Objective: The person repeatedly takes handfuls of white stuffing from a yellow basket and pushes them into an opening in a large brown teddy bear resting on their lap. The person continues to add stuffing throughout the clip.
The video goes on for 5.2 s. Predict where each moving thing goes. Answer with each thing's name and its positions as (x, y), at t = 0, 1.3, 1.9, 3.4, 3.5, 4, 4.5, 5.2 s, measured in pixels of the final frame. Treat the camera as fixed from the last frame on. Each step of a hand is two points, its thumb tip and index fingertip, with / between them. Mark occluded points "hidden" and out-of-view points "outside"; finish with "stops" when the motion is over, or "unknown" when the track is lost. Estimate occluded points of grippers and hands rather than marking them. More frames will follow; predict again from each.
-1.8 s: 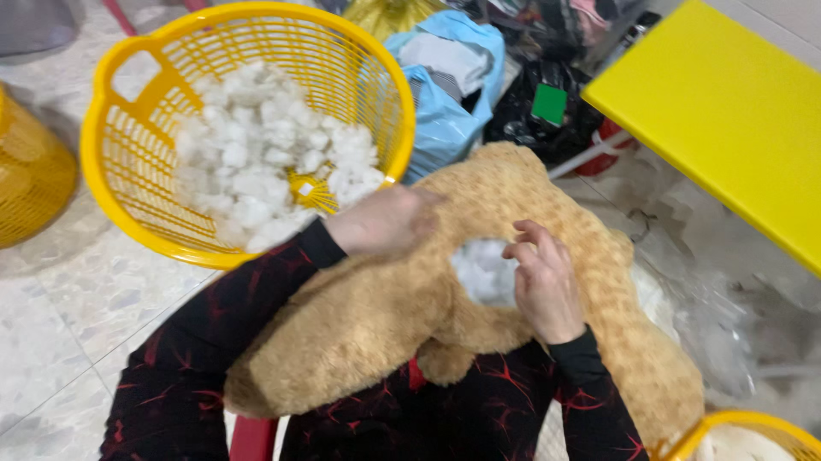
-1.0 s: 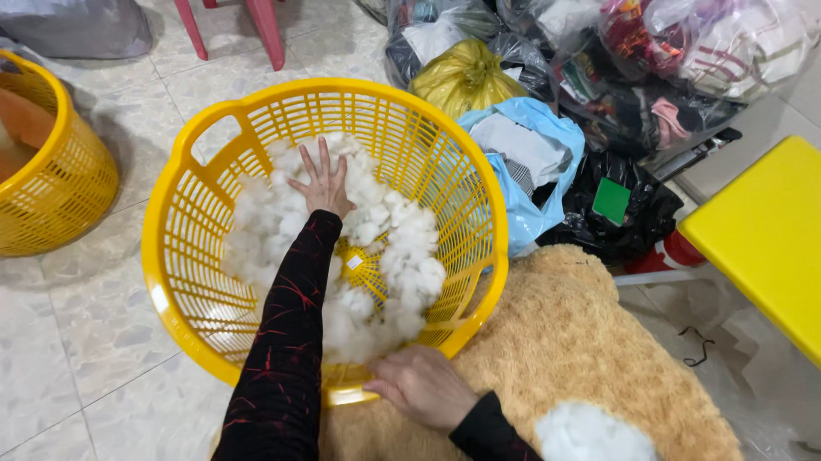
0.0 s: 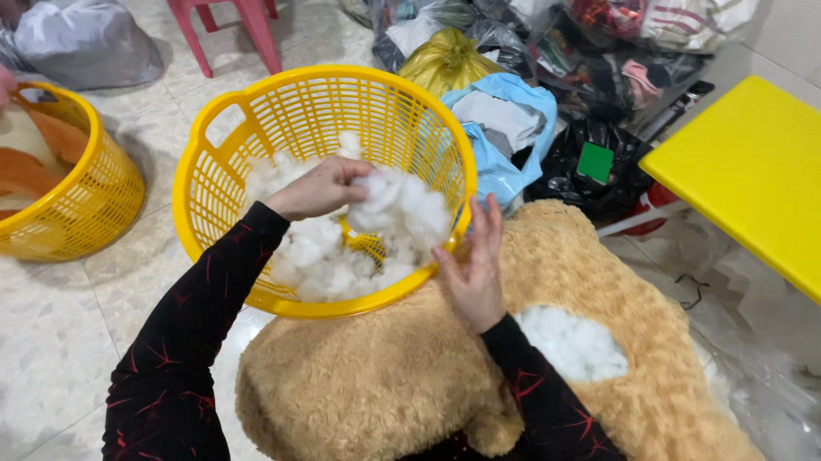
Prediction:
handful of white stuffing: (398, 205) (581, 317) (586, 327) (583, 325) (585, 329) (568, 315) (589, 318) (594, 319)
left hand: (369, 199)/(387, 190) (554, 308)/(554, 311) (560, 348)/(583, 295) (584, 341)/(592, 289) (581, 337)/(596, 301) (521, 275)/(539, 281) (549, 304)/(556, 305) (527, 283)/(538, 287)
right hand: (439, 249)/(471, 200) (601, 342)/(606, 329) (583, 345)/(592, 339) (583, 334)/(614, 306) (580, 329)/(601, 308) (597, 328)/(603, 322) (614, 329)/(619, 318) (627, 326)/(641, 331)

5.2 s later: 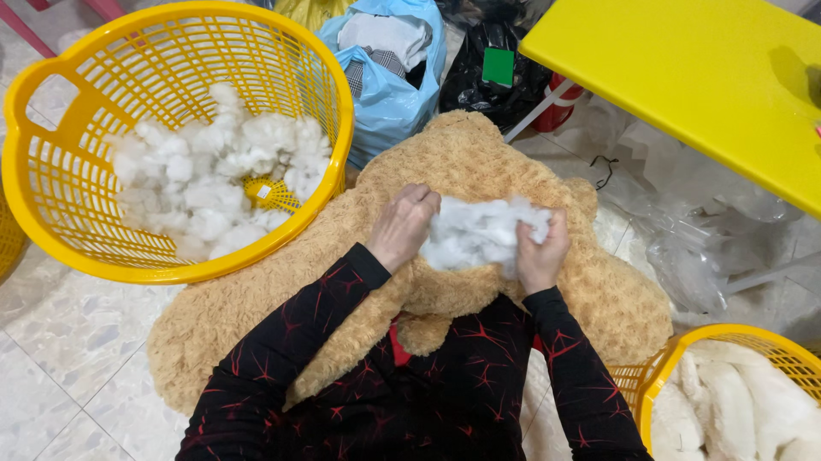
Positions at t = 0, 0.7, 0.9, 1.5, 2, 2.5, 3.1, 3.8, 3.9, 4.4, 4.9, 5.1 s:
handful of white stuffing: (488, 223) (463, 217) (457, 210) (471, 233) (484, 224) (480, 224) (472, 229) (481, 223) (476, 226) (460, 229) (467, 232) (466, 232)
left hand: (419, 205)/(429, 206) (418, 202)/(437, 193) (410, 178)/(421, 172) (448, 248)/(449, 217) (475, 262)/(499, 195) (438, 213)/(451, 216) (457, 287)/(463, 246) (466, 250)/(478, 223) (453, 227)/(463, 226) (438, 260)/(437, 233) (421, 232)/(423, 234) (408, 227)/(410, 229)
right hand: (522, 222)/(532, 223) (498, 229)/(502, 217) (499, 230)/(506, 220) (470, 264)/(473, 214) (492, 239)/(506, 194) (501, 233)/(506, 222) (482, 241)/(493, 208) (487, 247)/(483, 227) (496, 245)/(491, 235) (479, 242)/(482, 217) (500, 243)/(490, 232) (508, 238)/(504, 229)

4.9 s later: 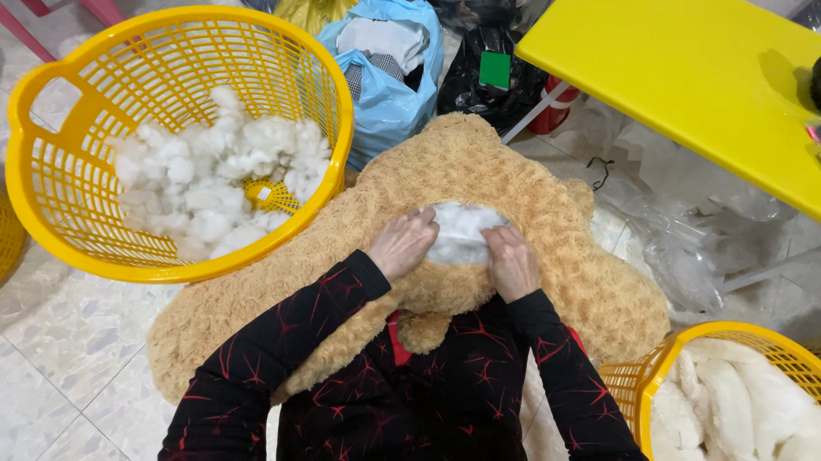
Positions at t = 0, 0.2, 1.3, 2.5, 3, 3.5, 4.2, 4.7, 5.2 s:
yellow plastic basket of stuffing: (180, 145) (180, 145) (180, 145) (171, 139) (160, 138) (169, 138) (185, 136) stops
handful of white stuffing: hidden hidden hidden hidden hidden (251, 165) (452, 198) (470, 223) (470, 227)
left hand: (417, 232)/(419, 234) (404, 227)/(406, 230) (438, 255)/(440, 221) (270, 175)/(258, 139) (292, 169)/(302, 155) (237, 171)/(242, 158) (439, 183)/(450, 171) (467, 213)/(472, 214) (458, 205)/(458, 199)
right hand: (494, 243)/(485, 231) (503, 237)/(498, 228) (457, 250)/(471, 230) (287, 232)/(287, 216) (279, 252)/(284, 239) (284, 246)/(284, 231) (520, 194)/(502, 168) (471, 234)/(473, 212) (483, 228)/(484, 216)

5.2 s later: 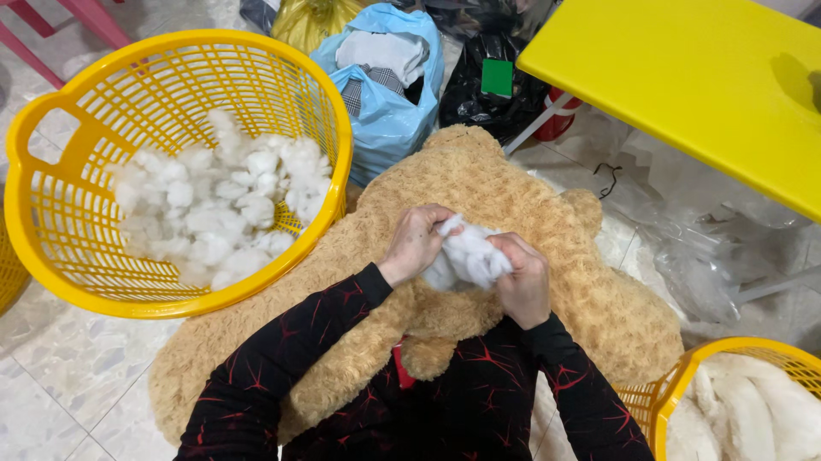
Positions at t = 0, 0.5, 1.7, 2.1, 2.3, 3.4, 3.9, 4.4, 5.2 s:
handful of white stuffing: (472, 252) (508, 243) (491, 234) (460, 241) (453, 238) (459, 245) (475, 243) (474, 247) (466, 243)
left hand: (459, 228)/(459, 222) (400, 179)/(402, 173) (448, 257)/(468, 250) (416, 248)/(447, 204) (428, 239)/(438, 223) (429, 264)/(434, 261) (466, 273)/(456, 213) (423, 233)/(441, 234) (446, 257)/(441, 223)
right hand: (486, 254)/(486, 242) (531, 251)/(525, 235) (518, 240)/(521, 234) (484, 253)/(491, 236) (439, 277)/(470, 226) (463, 263)/(473, 235) (486, 258)/(512, 217) (509, 250)/(507, 245) (478, 262)/(497, 220)

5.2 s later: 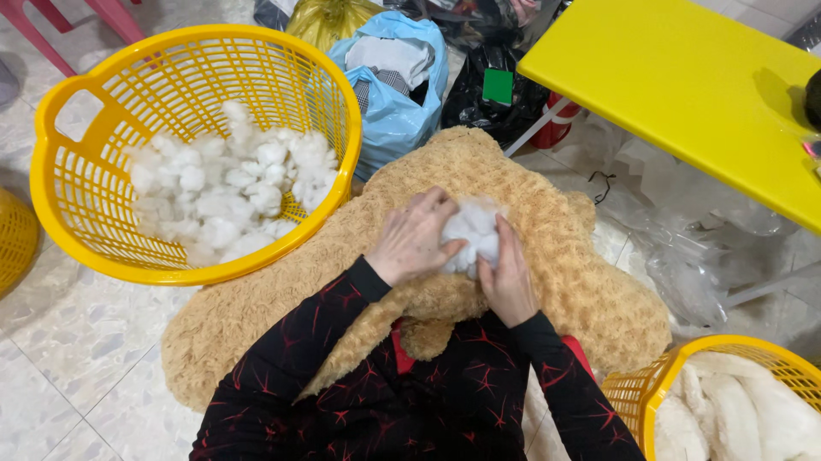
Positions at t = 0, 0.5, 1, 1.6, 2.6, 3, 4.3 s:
left hand: (452, 245)/(449, 213) (417, 212)/(429, 213) (435, 262)/(444, 235) (440, 261)/(450, 209) (437, 247)/(444, 209) (429, 259)/(434, 194) (472, 269)/(486, 240)
right hand: (482, 253)/(501, 213) (525, 244)/(514, 233) (462, 261)/(481, 227) (458, 269)/(485, 221) (484, 261)/(475, 241) (446, 256)/(473, 207) (509, 257)/(500, 243)

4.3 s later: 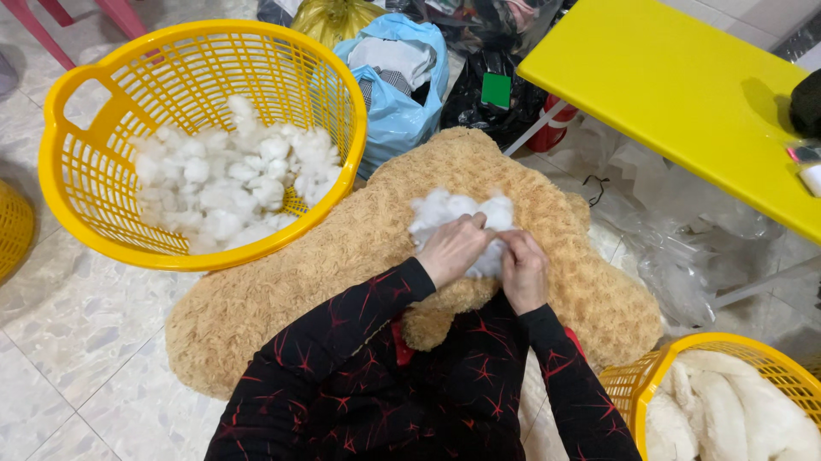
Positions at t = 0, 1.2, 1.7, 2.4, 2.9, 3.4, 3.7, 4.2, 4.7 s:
handful of white stuffing: (472, 225) (486, 222) (475, 224) (463, 229) (462, 220) (459, 238) (464, 224) stops
left hand: (473, 260)/(486, 232) (485, 251)/(486, 195) (455, 224)/(465, 225) (440, 256)/(454, 232) (438, 264)/(450, 241) (435, 302)/(432, 286) (450, 284)/(455, 265) (442, 309)/(454, 229) (444, 267)/(457, 223)
right hand: (509, 250)/(500, 236) (506, 249)/(522, 197) (497, 237)/(491, 223) (477, 264)/(478, 223) (476, 250)/(474, 239) (451, 299)/(463, 287) (451, 294)/(469, 244) (446, 284)/(461, 228) (452, 273)/(501, 259)

